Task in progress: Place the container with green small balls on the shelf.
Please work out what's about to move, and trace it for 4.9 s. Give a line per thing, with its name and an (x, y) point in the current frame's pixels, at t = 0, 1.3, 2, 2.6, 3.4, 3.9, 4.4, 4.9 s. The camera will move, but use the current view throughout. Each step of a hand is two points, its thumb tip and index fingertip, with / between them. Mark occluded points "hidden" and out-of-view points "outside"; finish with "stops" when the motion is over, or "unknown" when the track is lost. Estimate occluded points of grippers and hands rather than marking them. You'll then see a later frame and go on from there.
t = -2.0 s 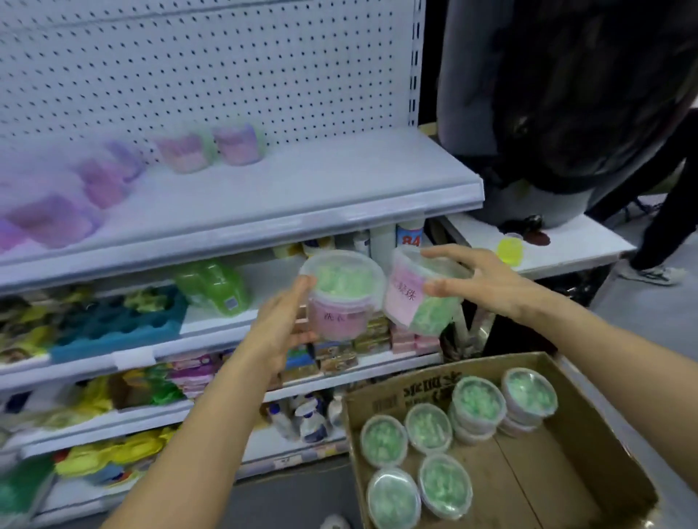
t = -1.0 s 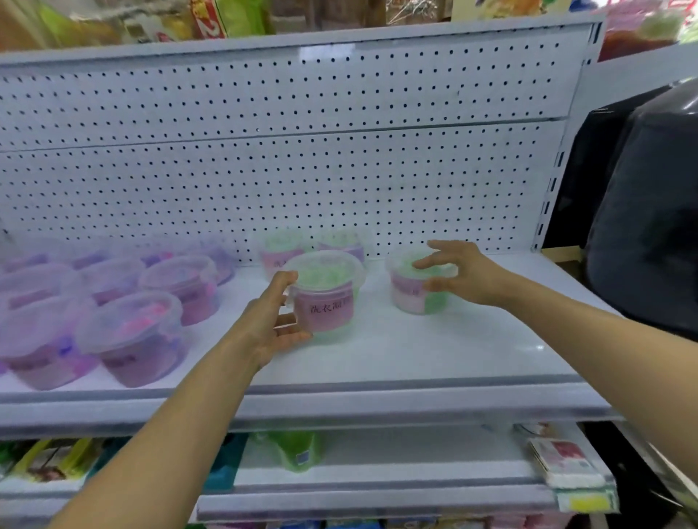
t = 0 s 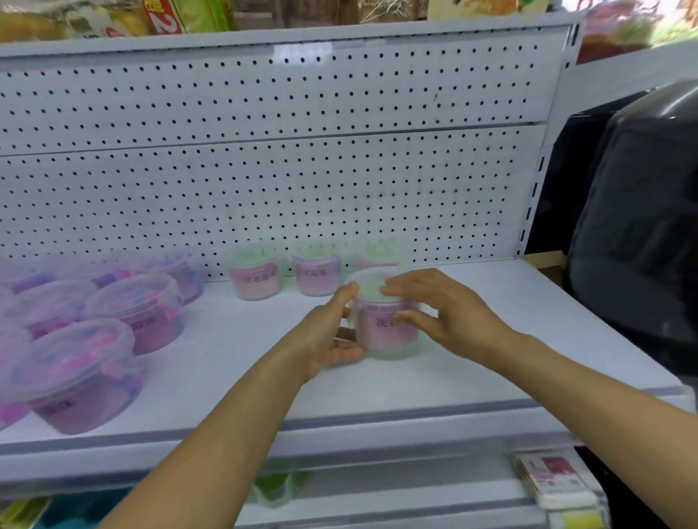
clear tub of green balls, pink label: (386, 312) (447, 260) stops
clear tub of green balls, pink label: outside outside outside outside outside outside outside (383, 376)
clear tub of green balls, pink label: outside outside outside outside outside outside outside (230, 457)
left hand: (357, 285)/(364, 316) (402, 273)/(392, 235) outside outside outside outside outside (177, 420)/(210, 408)
right hand: (396, 311)/(384, 287) (461, 271)/(460, 238) outside outside outside outside outside (373, 385)/(382, 313)

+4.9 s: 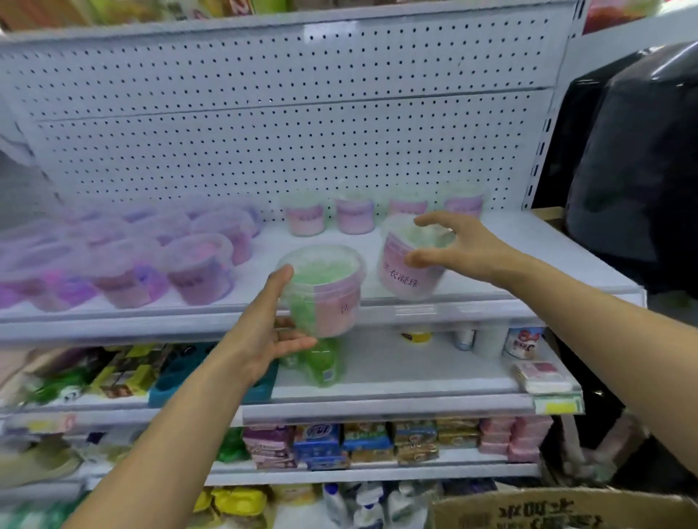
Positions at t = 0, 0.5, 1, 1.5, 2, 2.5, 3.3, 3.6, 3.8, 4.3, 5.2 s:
clear tub of green balls, pink label: (414, 257) (334, 251) (297, 232) (298, 232) (305, 236) (305, 237) (297, 237) stops
clear tub of green balls, pink label: (323, 289) (266, 278) (262, 277) (346, 248) (366, 243) (355, 233) stops
left hand: (291, 266)/(299, 276) (234, 256)/(248, 271) (226, 255)/(242, 268) (281, 216)/(286, 238) (299, 234)/(306, 223) (298, 234)/(301, 221) (535, 470)/(502, 410) outside/(523, 525) outside outside (467, 506)/(469, 515)
right hand: (409, 257)/(414, 219) (323, 253)/(329, 226) (294, 216)/(292, 199) (353, 239)/(351, 220) (370, 247)/(370, 230) (361, 238)/(360, 217) (596, 467)/(593, 416) outside outside outside outside

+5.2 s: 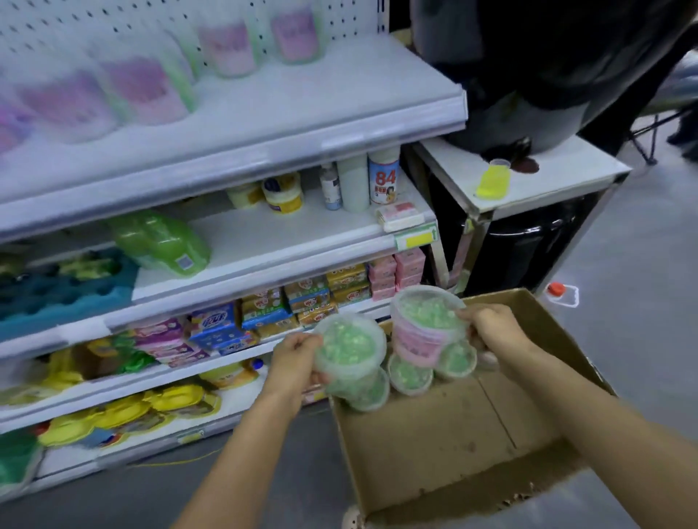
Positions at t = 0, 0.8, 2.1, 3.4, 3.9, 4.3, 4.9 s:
clear tub of green balls, pink label: (425, 325) (258, 62) (203, 36) (237, 62) (232, 58) stops
clear tub of green balls, pink label: (350, 352) (155, 134) (163, 100) (313, 46) stops
left hand: (318, 335)/(320, 342) (97, 110)/(99, 121) (107, 65)/(115, 75) (226, 43)/(218, 35) (246, 58)/(215, 14) (343, 204)/(325, 166) (389, 389)/(367, 351)
right hand: (458, 314)/(457, 322) (298, 33)/(298, 35) outside/(209, 21) (298, 20)/(316, 11) (309, 44)/(322, 0) (390, 186)/(398, 153) (423, 391)/(426, 339)

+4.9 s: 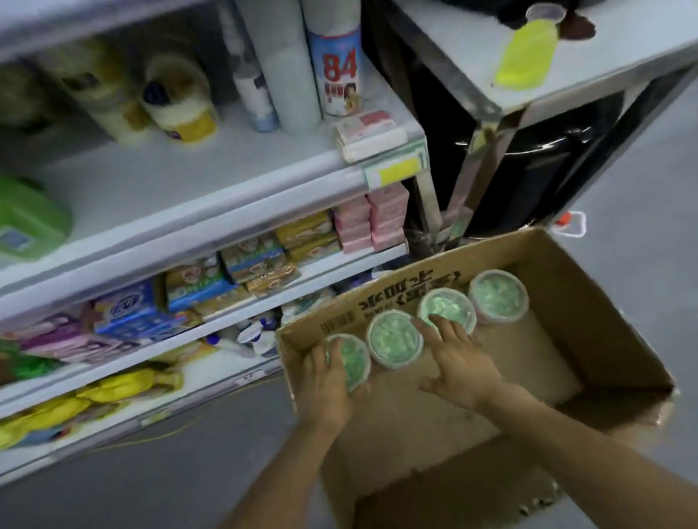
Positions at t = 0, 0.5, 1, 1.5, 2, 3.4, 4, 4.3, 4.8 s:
clear tub of green balls, pink label: (395, 338) (384, 337) (406, 340) (369, 355) hidden hidden outside outside outside
clear tub of green balls, pink label: (346, 361) (343, 359) (357, 360) (229, 388) outside hidden outside outside outside
left hand: (368, 380)/(336, 332) (370, 383)/(322, 332) (383, 383)/(347, 327) (247, 396)/(217, 314) unknown
right hand: (413, 382)/(414, 312) (376, 369)/(383, 305) (400, 362)/(401, 307) (358, 345)/(341, 260) unknown

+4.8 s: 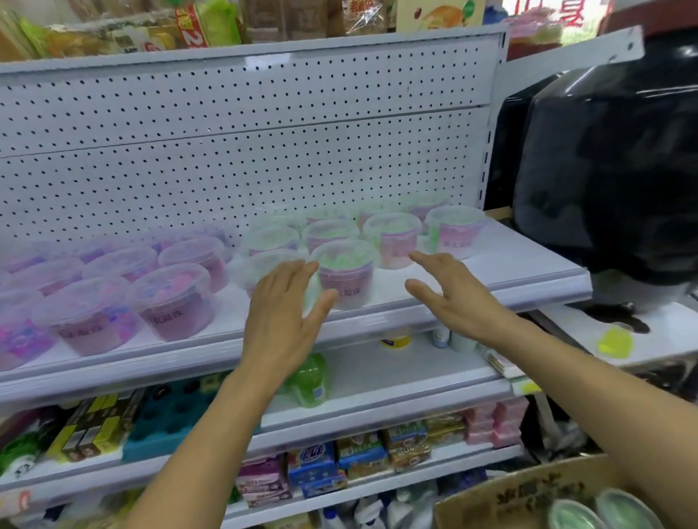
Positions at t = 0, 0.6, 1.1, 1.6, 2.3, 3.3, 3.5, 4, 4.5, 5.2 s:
clear tub of green balls, pink label: (627, 512) (627, 512) (627, 512) (627, 516) (660, 503) (440, 262) (426, 265) (425, 260) stops
clear tub of green balls, pink label: (576, 518) (576, 518) (576, 518) outside (566, 503) (388, 337) (378, 329) (382, 324) (451, 265) (477, 253)
left hand: (330, 290)/(315, 263) (616, 477)/(572, 431) (575, 521)/(555, 515) outside (550, 486)/(533, 495) (366, 319)/(369, 334) (356, 312)/(359, 322) (361, 305)/(362, 324) (409, 236)/(421, 269) (431, 263)/(419, 241)
right hand: (410, 280)/(409, 252) (684, 486)/(666, 447) outside/(651, 500) outside/(623, 490) (662, 512)/(640, 464) (441, 268)/(433, 234) (426, 266)/(418, 248) (424, 260)/(414, 240) (497, 258)/(479, 235) (491, 252)/(486, 231)

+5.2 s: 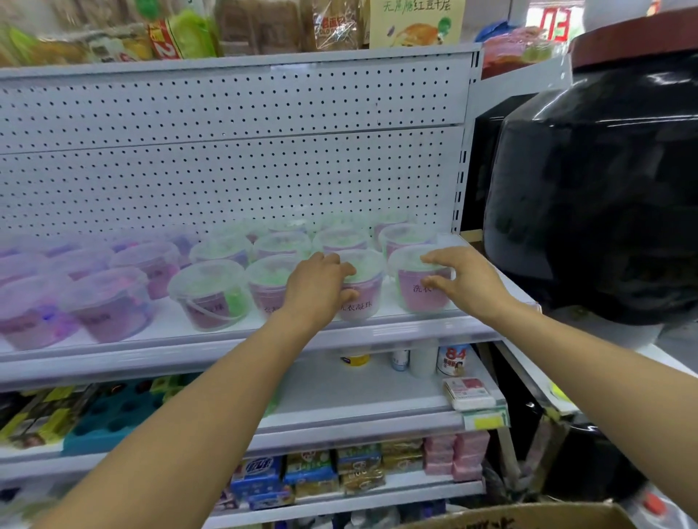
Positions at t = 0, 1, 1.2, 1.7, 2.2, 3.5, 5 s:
clear tub of green balls, pink label: (341, 240) (341, 240) (341, 240) (349, 241) (348, 233) (330, 233) (319, 237)
clear tub of green balls, pink label: (407, 237) (407, 237) (407, 237) (398, 236) (397, 233) (380, 243) hidden
left hand: (359, 285)/(353, 261) (331, 204)/(321, 223) (335, 200)/(325, 218) (342, 246)/(336, 233) (350, 236)/(345, 225) (317, 219)/(313, 235) (274, 246)/(277, 242)
right hand: (424, 279)/(425, 256) (391, 191)/(401, 212) (391, 191)/(401, 211) (399, 241)/(398, 228) (405, 230)/(403, 218) (350, 207)/(368, 229) (326, 241)/(328, 235)

